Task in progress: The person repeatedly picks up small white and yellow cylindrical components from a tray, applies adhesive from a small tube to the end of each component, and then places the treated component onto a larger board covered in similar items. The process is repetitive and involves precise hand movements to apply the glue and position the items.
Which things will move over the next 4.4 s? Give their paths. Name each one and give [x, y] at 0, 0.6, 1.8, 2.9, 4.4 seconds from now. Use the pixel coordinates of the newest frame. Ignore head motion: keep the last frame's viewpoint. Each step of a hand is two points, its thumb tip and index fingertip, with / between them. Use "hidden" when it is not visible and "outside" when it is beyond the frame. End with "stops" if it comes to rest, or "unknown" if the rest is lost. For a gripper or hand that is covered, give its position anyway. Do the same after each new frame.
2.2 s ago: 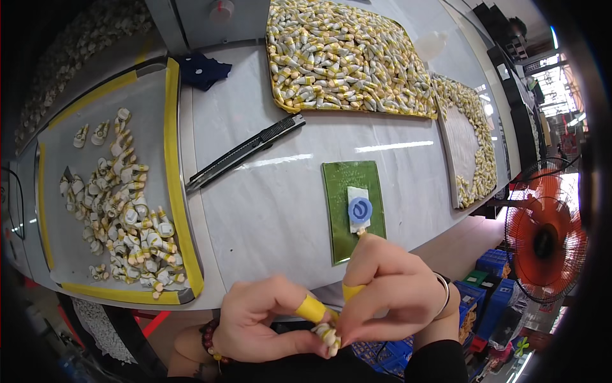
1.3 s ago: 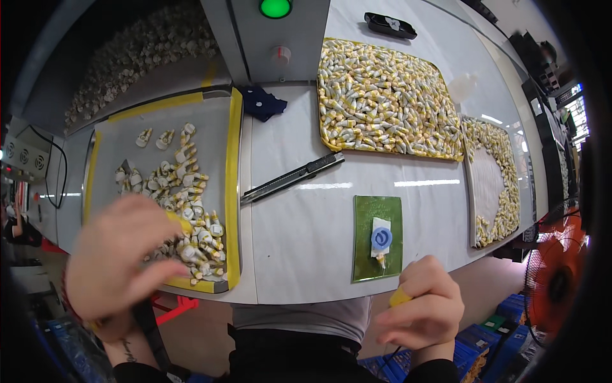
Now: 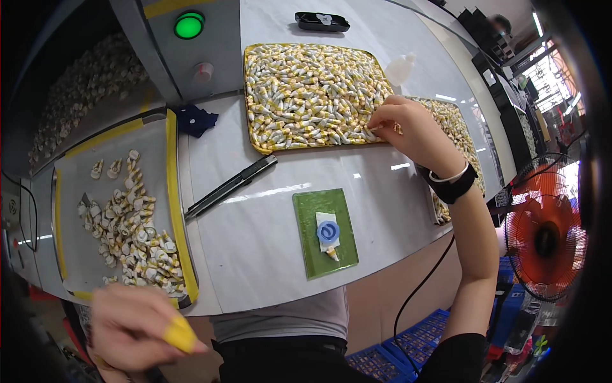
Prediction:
white and yellow figurine torso: hidden [248, 305] [287, 312] [314, 321] [314, 316]
small white and yellow figurine arm: [373, 128] [352, 227] [290, 306] hidden [325, 323]
left hand: [187, 353]/[188, 337] [241, 314]/[250, 277] [266, 300]/[305, 312] [306, 295]/[326, 324] [313, 334]/[317, 301]
right hand: [383, 129]/[377, 122] [366, 232]/[347, 217] [318, 313]/[301, 309] [328, 301]/[318, 302] [338, 321]/[329, 318]

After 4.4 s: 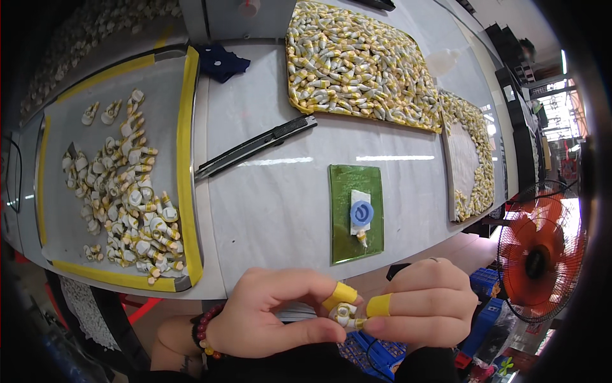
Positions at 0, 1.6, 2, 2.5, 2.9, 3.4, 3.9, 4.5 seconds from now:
white and yellow figurine torso: [342, 315] [278, 374] [274, 371] [313, 341] [323, 345] [323, 345] [322, 326] [317, 345]
small white and yellow figurine arm: [358, 325] hidden hidden [332, 351] [343, 353] [341, 351] [322, 338] hidden
small white and yellow figurine arm: hidden hidden hidden [353, 319] [337, 336] [339, 329] [334, 339] hidden
left hand: [344, 338]/[344, 296] outside/[306, 377] outside/[301, 371] [316, 356]/[325, 328] [328, 350]/[326, 331] [329, 345]/[325, 329] [325, 344]/[319, 307] [312, 355]/[316, 333]
right hand: [374, 323]/[367, 321] [391, 226]/[387, 219] [382, 226]/[377, 216] [359, 306]/[372, 308] [338, 332]/[354, 331] [339, 333]/[353, 332] [341, 337]/[347, 326] [331, 347]/[331, 338]

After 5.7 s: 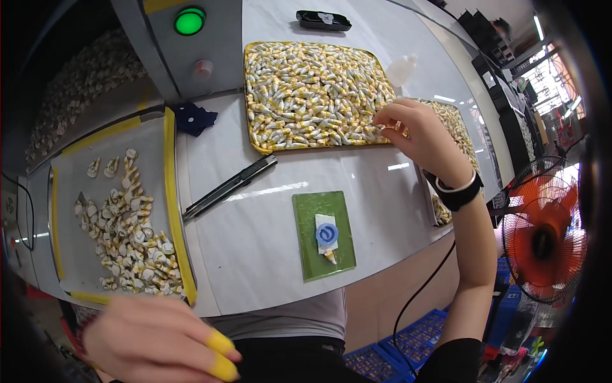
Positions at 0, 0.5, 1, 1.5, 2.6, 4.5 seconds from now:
translucent glue bottle: [401, 71] [401, 71] [401, 71] [401, 71] [401, 71] [384, 242]
white and yellow figurine torso: hidden [267, 363] [277, 341] [281, 325] [299, 326] [278, 317]
small white and yellow figurine arm: [381, 126] [374, 178] [334, 240] [336, 241] hidden [292, 323]
left hand: [226, 377]/[221, 357] outside/[290, 363] [261, 353]/[294, 334] [260, 330]/[292, 317] [283, 316]/[309, 323] [279, 334]/[282, 304]
right hand: [391, 133]/[387, 125] [387, 182]/[378, 173] [359, 245]/[345, 236] [358, 248]/[348, 238] [313, 314]/[305, 315] [382, 257]/[388, 232]

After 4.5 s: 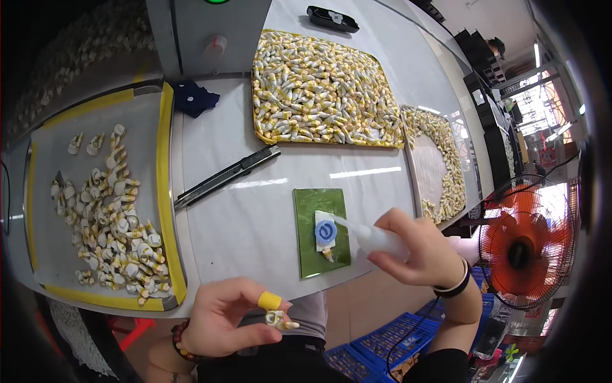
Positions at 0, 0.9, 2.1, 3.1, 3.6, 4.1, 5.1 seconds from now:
translucent glue bottle: [379, 241] [390, 255] [417, 83] [402, 81] stops
white and yellow figurine torso: [275, 319] [273, 321] [263, 321] [261, 324] [264, 330] [292, 346] [308, 353]
small white and yellow figurine arm: [290, 325] [290, 327] [273, 327] [272, 332] [278, 341] [310, 353] [323, 359]
small white and yellow figurine arm: hidden hidden hidden [416, 138] [395, 198] [337, 304] [313, 344]
left hand: [277, 337]/[279, 305] [274, 340]/[277, 308] [263, 339]/[268, 306] [260, 343]/[265, 307] [265, 354]/[267, 315] [293, 361]/[294, 330] [306, 356]/[291, 343]
right hand: [375, 257]/[382, 232] [388, 269]/[398, 250] [418, 83]/[422, 78] [424, 144]/[418, 131] [360, 245]/[347, 231] [342, 300]/[344, 296] [314, 341]/[327, 339]

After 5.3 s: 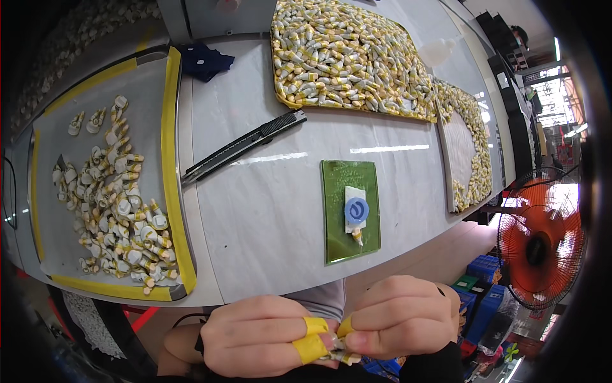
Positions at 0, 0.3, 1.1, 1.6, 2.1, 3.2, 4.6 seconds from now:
white and yellow figurine torso: [334, 351] [325, 346] [325, 328] [324, 325] [320, 327] [326, 327] [116, 14]
small white and yellow figurine arm: [351, 358] [339, 353] [318, 326] [314, 327] [308, 332] [315, 326] hidden
small white and yellow figurine arm: [341, 343] [339, 337] [332, 339] [332, 337] [327, 341] [332, 337] hidden
left hand: [332, 353]/[320, 337] [334, 337]/[326, 317] [323, 347]/[329, 327] [331, 349]/[328, 331] [329, 350]/[328, 334] [333, 354]/[326, 332] [109, 31]/[109, 14]
right hand: [343, 338]/[356, 336] [336, 340]/[352, 333] [339, 333]/[335, 319] [321, 337]/[331, 326] [318, 326]/[326, 330] [332, 331]/[336, 338] [453, 205]/[459, 187]

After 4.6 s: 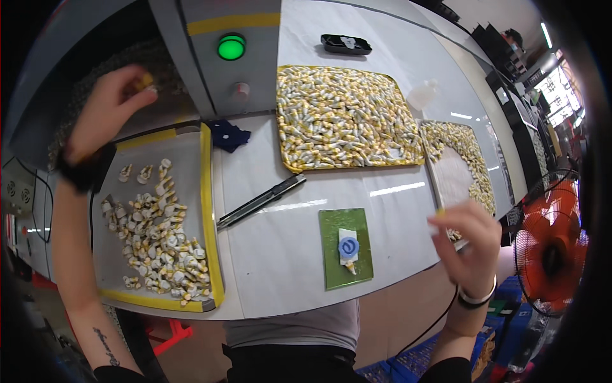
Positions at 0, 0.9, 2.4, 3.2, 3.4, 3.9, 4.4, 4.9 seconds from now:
white and yellow figurine torso: hidden [283, 334] [316, 326] [320, 323] [325, 334] [315, 347] [302, 338] [301, 338]
small white and yellow figurine arm: hidden [381, 235] [318, 318] [328, 327] [335, 341] [329, 356] [314, 346] [314, 347]
small white and yellow figurine arm: hidden hidden hidden hidden hidden hidden [439, 154] [389, 252]
left hand: [147, 103]/[144, 86] [267, 343]/[296, 328] [303, 319]/[317, 322] [319, 341]/[323, 313] [323, 348]/[324, 320] [314, 361]/[319, 329] [298, 358]/[306, 324] [296, 356]/[304, 324]
right hand: [434, 235]/[435, 219] [395, 234]/[386, 220] [328, 317]/[323, 313] [334, 327]/[332, 318] [341, 334]/[338, 329] [491, 221]/[491, 208] [444, 158]/[444, 152] [402, 243]/[395, 242]

